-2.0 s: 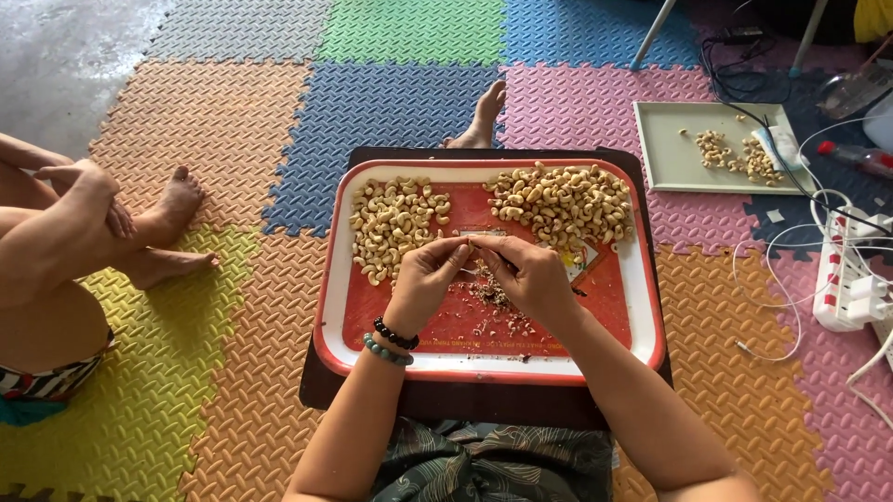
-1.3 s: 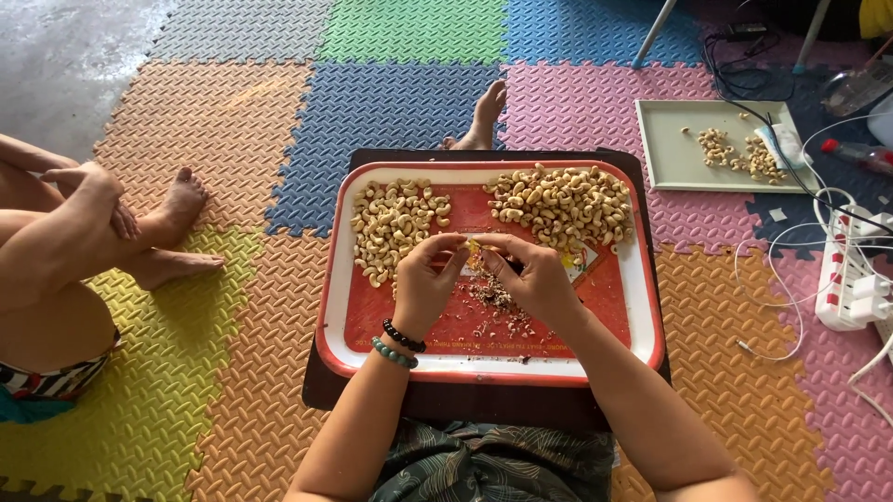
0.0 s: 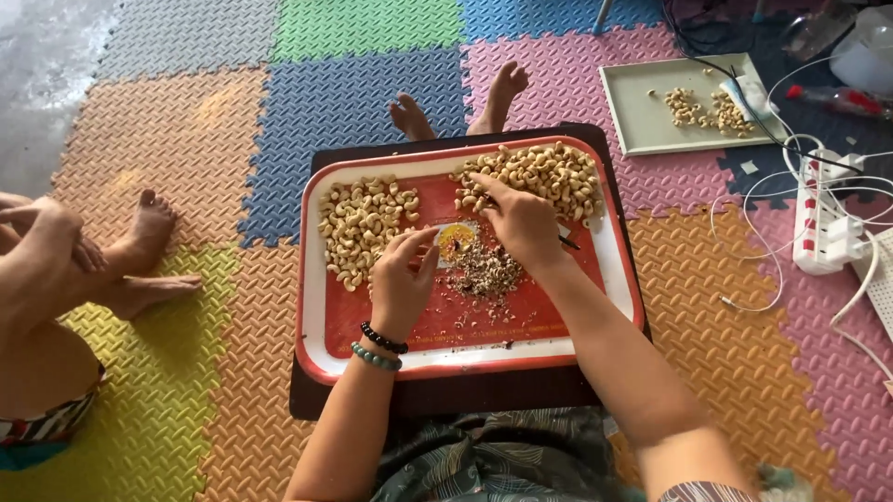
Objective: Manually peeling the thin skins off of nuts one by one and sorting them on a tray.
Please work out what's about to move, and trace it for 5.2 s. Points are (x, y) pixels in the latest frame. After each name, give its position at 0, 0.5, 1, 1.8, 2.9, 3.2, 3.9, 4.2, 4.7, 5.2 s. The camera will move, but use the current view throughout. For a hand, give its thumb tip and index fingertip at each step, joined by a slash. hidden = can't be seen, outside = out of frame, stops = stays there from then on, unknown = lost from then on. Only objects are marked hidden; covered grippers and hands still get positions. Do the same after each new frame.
small black peeling knife: (558, 238) (484, 235) (479, 248) (481, 253) (482, 245) (478, 249) (483, 239) (483, 245) stops
cashew nut: hidden (455, 229) (442, 235) (443, 239) (439, 234) stops
right hand: (486, 212)/(474, 175) (456, 242)/(456, 188) (449, 247)/(438, 227) (448, 248)/(437, 234) (454, 243)/(444, 226) (449, 246)/(437, 226) (456, 233)/(446, 220) (452, 238)/(441, 223) (446, 243)/(436, 225) (441, 241)/(435, 228)

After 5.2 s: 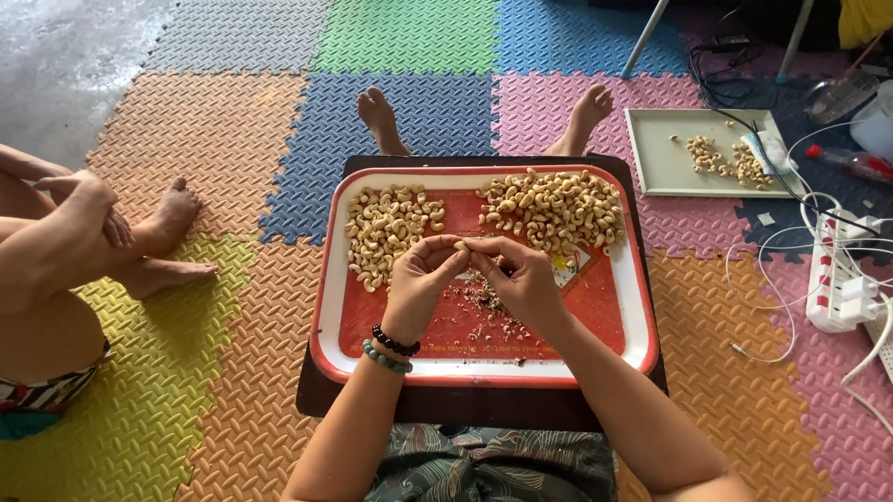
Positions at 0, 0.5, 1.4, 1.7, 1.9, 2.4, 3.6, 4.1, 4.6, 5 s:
small black peeling knife: (504, 265) (505, 264) (502, 267) (503, 262) (506, 264) (506, 262) (562, 230) (533, 236) (522, 243) (514, 252)
cashew nut: (460, 245) (462, 243) (462, 245) (466, 244) (467, 245) (469, 245) (392, 255) hidden hidden hidden
left hand: (463, 253)/(458, 239) (461, 253)/(456, 236) (466, 257)/(460, 235) (466, 257)/(462, 232) (467, 258)/(463, 237) (465, 256)/(464, 235) (450, 253)/(454, 236) (452, 272)/(471, 252) (433, 275)/(446, 244) (482, 265)/(483, 244)
right hand: (467, 253)/(463, 240) (469, 254)/(464, 240) (472, 253)/(465, 244) (472, 251)/(465, 238) (474, 251)/(468, 244) (473, 254)/(467, 241) (548, 234)/(550, 191) (522, 240)/(518, 199) (506, 256)/(499, 214) (483, 265)/(489, 216)

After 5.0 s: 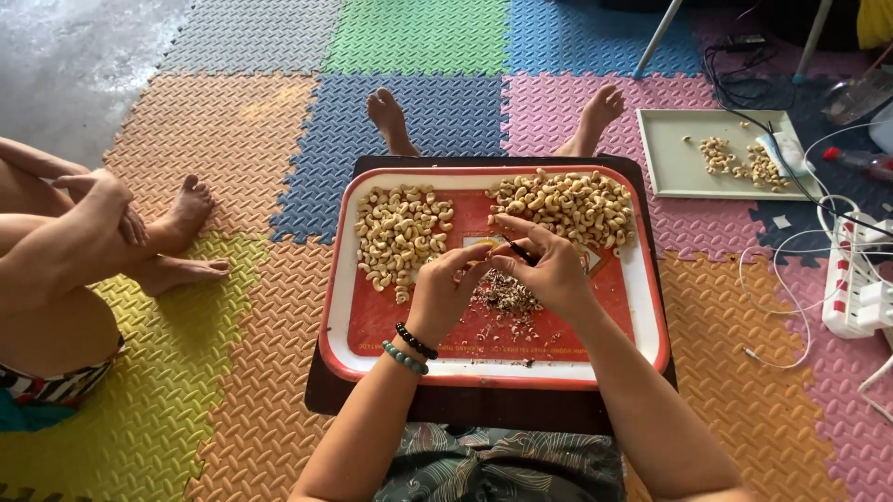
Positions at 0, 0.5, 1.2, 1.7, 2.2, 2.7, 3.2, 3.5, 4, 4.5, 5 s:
cashew nut: hidden hidden (499, 255) (472, 247) (482, 250) (480, 248) (472, 248) (472, 247) (476, 242) (474, 248) (475, 251)
left hand: (490, 266)/(491, 244) (471, 261)/(473, 245) (470, 254)/(471, 236) (467, 254)/(470, 238) (479, 265)/(477, 250) (468, 257)/(474, 236) (464, 253)/(470, 237) stops
right hand: (492, 265)/(498, 217) (535, 228)/(558, 209) (501, 241)/(499, 214) (483, 260)/(475, 242) (485, 257)/(488, 249) (497, 246)/(495, 225) (487, 263)/(480, 242) (483, 261)/(477, 245) (494, 254)/(486, 235) (489, 263)/(477, 254) (488, 255)/(478, 243)

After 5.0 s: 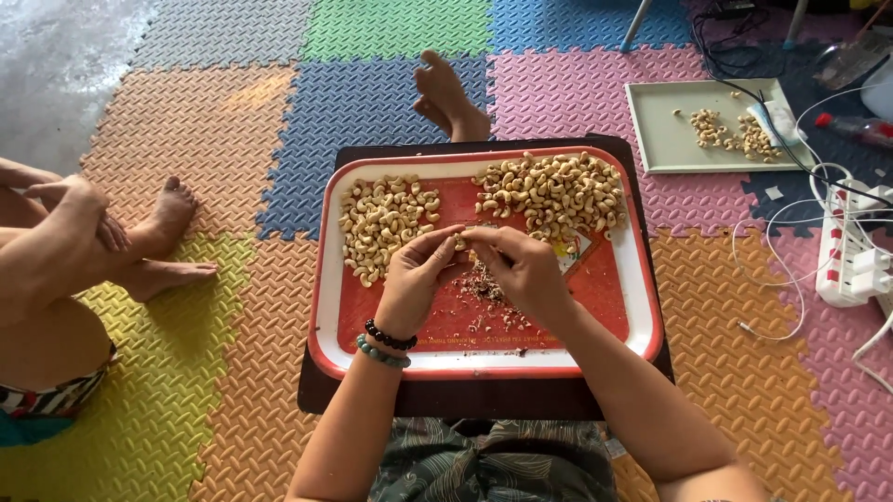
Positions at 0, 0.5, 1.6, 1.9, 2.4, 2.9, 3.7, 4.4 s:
small black peeling knife: (508, 259) (504, 262) (506, 262) (512, 250) (513, 251) (506, 260) (516, 250) (545, 222)
left hand: (451, 242)/(458, 227) (448, 242)/(457, 229) (449, 243)/(459, 230) (444, 241)/(450, 229) (464, 252)/(457, 224) (466, 256)/(452, 227) (445, 236)/(458, 233) (440, 233)/(440, 219)
right hand: (474, 247)/(463, 235) (474, 250)/(463, 243) (472, 252)/(463, 243) (483, 240)/(472, 227) (482, 244)/(473, 227) (472, 257)/(465, 241) (485, 243)/(476, 221) (538, 227)/(528, 187)

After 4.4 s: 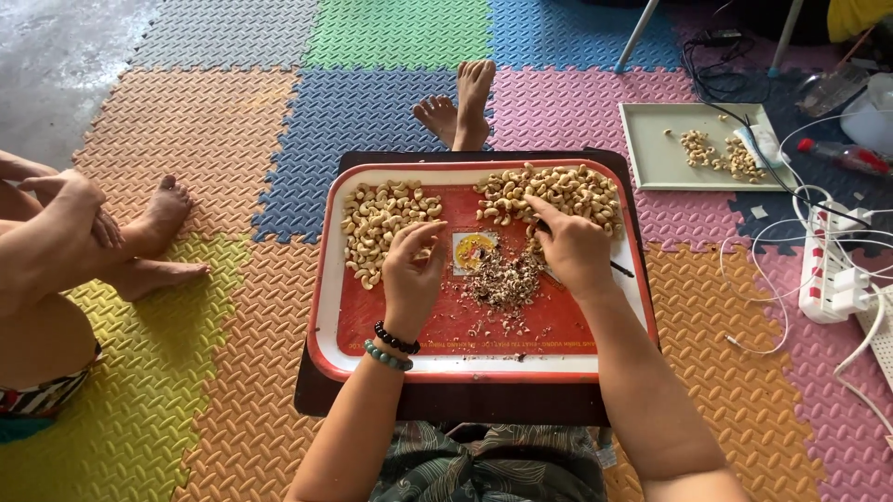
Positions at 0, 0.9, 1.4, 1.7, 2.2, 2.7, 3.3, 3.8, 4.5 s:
small black peeling knife: (547, 230) (508, 246) (505, 262) stops
cashew nut: hidden (484, 218) (465, 245) (463, 245) (466, 248) stops
left hand: (444, 237)/(445, 224) (461, 252)/(464, 232) (464, 257)/(460, 234) (464, 258)/(461, 237) (466, 259)/(463, 243) stops
right hand: (540, 235)/(531, 195) (485, 244)/(484, 214) (472, 259)/(465, 233) (477, 260)/(467, 236) (480, 251)/(468, 242) (476, 262)/(469, 240) (478, 257)/(471, 246) stops

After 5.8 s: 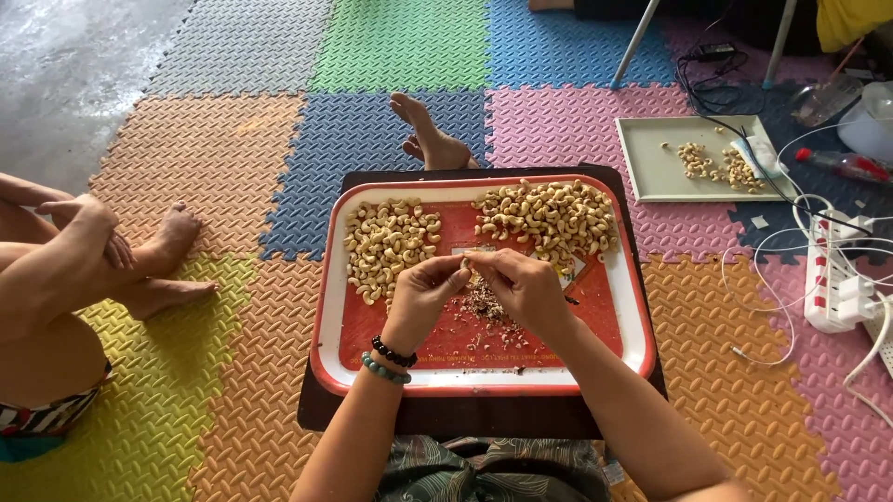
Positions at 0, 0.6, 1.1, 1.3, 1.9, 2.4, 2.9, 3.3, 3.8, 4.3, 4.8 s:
left hand: (466, 273)/(464, 256) (448, 254)/(456, 246) (456, 267)/(454, 241) (456, 267)/(456, 242) (455, 263)/(463, 244) (459, 265)/(467, 252) (464, 268)/(468, 251) (463, 270)/(468, 255) (452, 261)/(462, 250) stops

